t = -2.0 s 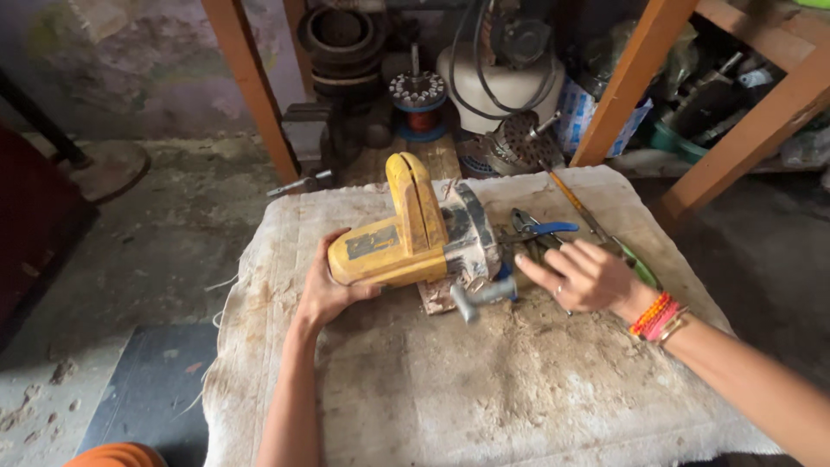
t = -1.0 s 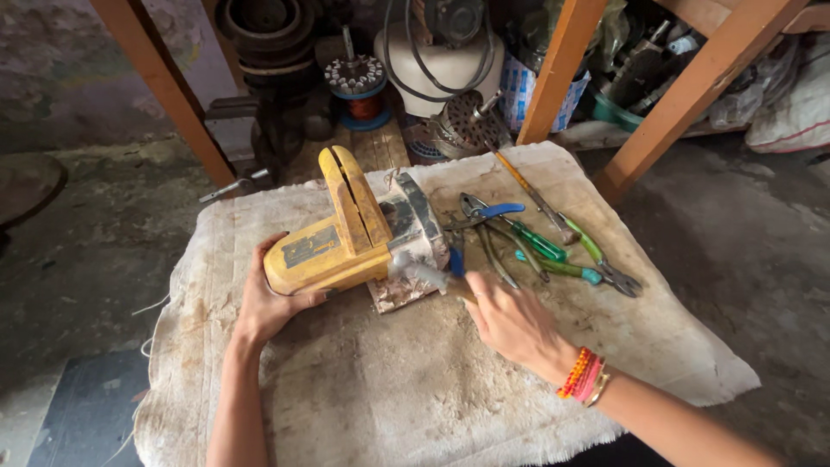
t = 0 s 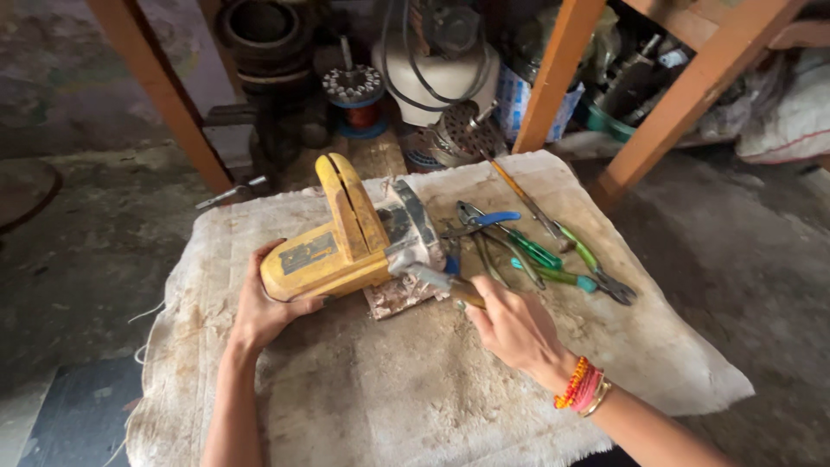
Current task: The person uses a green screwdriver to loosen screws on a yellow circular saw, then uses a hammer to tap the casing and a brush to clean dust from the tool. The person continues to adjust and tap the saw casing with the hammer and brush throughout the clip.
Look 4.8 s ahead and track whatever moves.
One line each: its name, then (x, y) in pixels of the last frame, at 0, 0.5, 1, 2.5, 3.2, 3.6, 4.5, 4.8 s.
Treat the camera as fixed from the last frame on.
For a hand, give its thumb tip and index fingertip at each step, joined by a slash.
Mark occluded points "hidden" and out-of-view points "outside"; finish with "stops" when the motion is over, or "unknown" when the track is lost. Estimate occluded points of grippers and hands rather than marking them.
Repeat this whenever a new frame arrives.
hammer: (464, 292) (461, 263) (453, 261) (442, 263) (448, 250) (450, 217) (490, 267) (490, 267)
long yellow-handled paintbrush: (516, 189) (516, 189) (516, 189) (516, 189) (516, 189) (516, 189) (516, 189) (494, 182)
right hand: (472, 303)/(474, 294) (476, 284)/(479, 271) (474, 279)/(478, 270) (435, 274)/(445, 281) (430, 261)/(436, 269) (434, 234)/(441, 249) (545, 201)/(551, 206) (542, 197)/(540, 185)

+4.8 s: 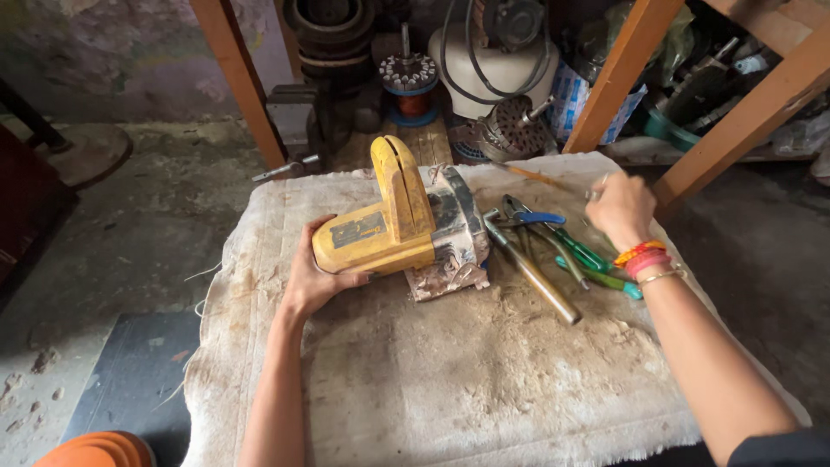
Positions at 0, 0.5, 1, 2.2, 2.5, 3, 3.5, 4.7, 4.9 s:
long yellow-handled paintbrush: (545, 179) (481, 119) (532, 155) (457, 201) (467, 209) (469, 206) (459, 209) (485, 200) (485, 201)
right hand: (594, 199)/(593, 186) (458, 198)/(458, 202) (477, 201)/(473, 208) (430, 237)/(427, 237) (436, 242)/(439, 258) (447, 233)/(455, 250) (444, 233)/(444, 247) (456, 224)/(452, 242) (452, 228)/(451, 244)

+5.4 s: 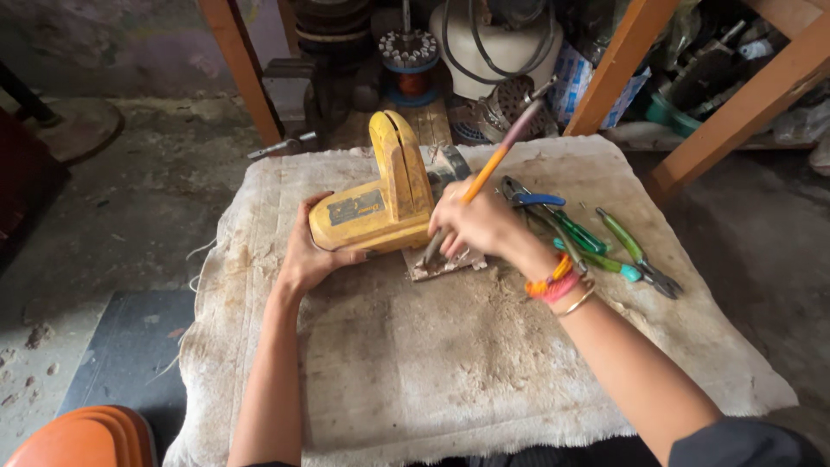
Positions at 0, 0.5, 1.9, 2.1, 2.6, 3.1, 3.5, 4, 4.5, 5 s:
long yellow-handled paintbrush: (484, 175) (489, 177) (480, 178) (443, 216) (506, 193) (382, 364) (402, 354) (402, 345) (419, 296) (421, 276)
left hand: (366, 258)/(331, 195) (366, 256)/(330, 194) (365, 258)/(330, 193) (365, 261)/(327, 191) (358, 262)/(327, 191) (286, 201)/(324, 192) (284, 200)/(325, 195) (291, 203)/(325, 196) (311, 206)/(328, 193) (308, 208)/(326, 194)
right hand: (443, 205)/(441, 223) (443, 212)/(446, 230) (444, 208)/(441, 225) (433, 237)/(427, 235) (443, 234)/(434, 231) (376, 300)/(375, 294) (363, 310)/(356, 301) (364, 295)/(352, 295) (372, 266)/(357, 267) (378, 253)/(363, 265)

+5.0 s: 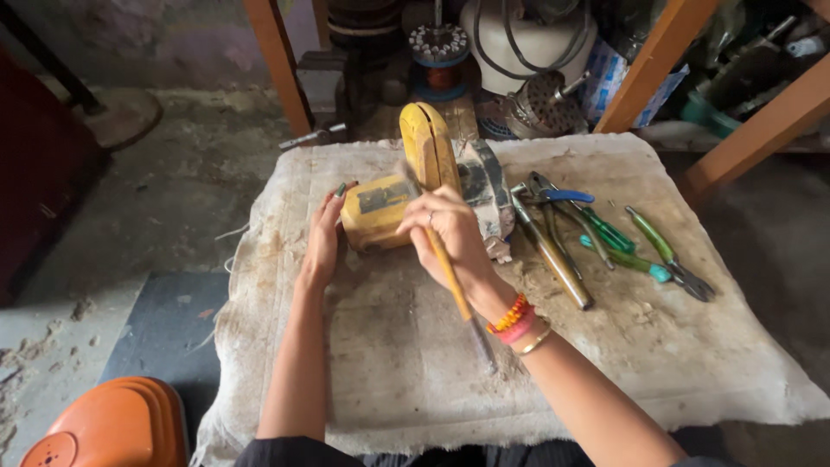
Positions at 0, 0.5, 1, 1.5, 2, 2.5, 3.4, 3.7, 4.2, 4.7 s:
yellow circular saw: (425, 197) (428, 200) (427, 194) (423, 184) stops
long yellow-handled paintbrush: (446, 266) (608, 140) (653, 158) (673, 144) (607, 44) (576, 50) (540, 46) (522, 53) (533, 55) (551, 58)
left hand: (337, 197)/(355, 184) (394, 255)/(346, 173) (388, 238)/(357, 168) (377, 227)/(363, 161) (378, 226)/(358, 159) stops
right hand: (405, 242)/(390, 252) (553, 141)/(541, 125) (613, 146)/(602, 147) (634, 138)/(610, 140) (566, 70)/(559, 77) (532, 81)/(523, 93) (495, 86)/(490, 95) (483, 103)/(473, 112) (502, 98)/(498, 107) (515, 92)/(516, 104)

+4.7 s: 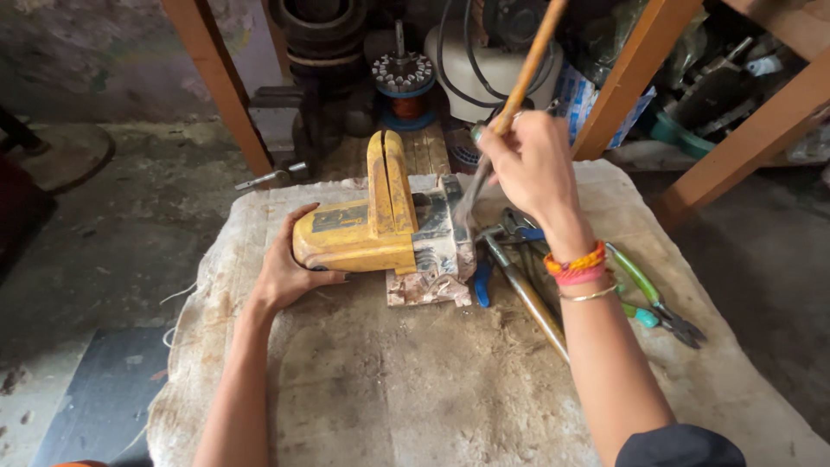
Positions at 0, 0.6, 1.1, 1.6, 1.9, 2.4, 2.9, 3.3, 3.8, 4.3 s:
long yellow-handled paintbrush: (517, 97) (531, 90) (551, 89) (574, 185) (542, 217) stops
olive-handled pliers: (534, 263) (534, 263) (534, 263) (534, 263) (534, 263) (534, 263) (553, 259) (565, 244) (399, 233) (391, 234)
left hand: (343, 279)/(316, 205) (345, 279)/(316, 204) (342, 279)/(314, 203) (181, 223)/(273, 182) (173, 227)/(267, 180) (312, 229)/(306, 194) (305, 225)/(306, 195) (311, 227)/(293, 188) (400, 224)/(393, 161) (380, 230)/(380, 174)
right hand: (481, 135)/(484, 146) (473, 120)/(469, 121) (491, 116)/(488, 117) (579, 210)/(591, 211) (566, 256)/(582, 232) (536, 284)/(564, 271) (586, 279)/(593, 249) (640, 258)/(599, 241) (408, 200)/(378, 166) (399, 213)/(362, 184)

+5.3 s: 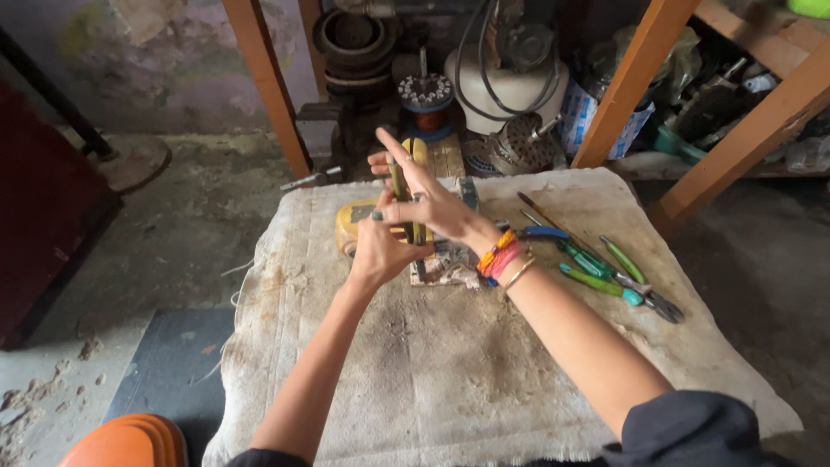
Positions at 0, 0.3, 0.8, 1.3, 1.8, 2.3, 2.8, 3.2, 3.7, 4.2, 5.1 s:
olive-handled pliers: (409, 214) (411, 222) (408, 210) (410, 223) (418, 218) (414, 217) (417, 217) (405, 223) (413, 223) (407, 223) (426, 223)
left hand: (431, 248)/(395, 189) (377, 264)/(370, 182) (365, 216)/(350, 203) stops
right hand: (385, 220)/(378, 137) (398, 211)/(373, 155) (389, 202)/(386, 155) (402, 212)/(372, 165) (418, 184)/(391, 142) (409, 178)/(384, 146) (412, 168)/(398, 163) (398, 185)/(375, 157) (414, 196)/(391, 135) (390, 207)/(375, 149) (414, 172)/(416, 169)

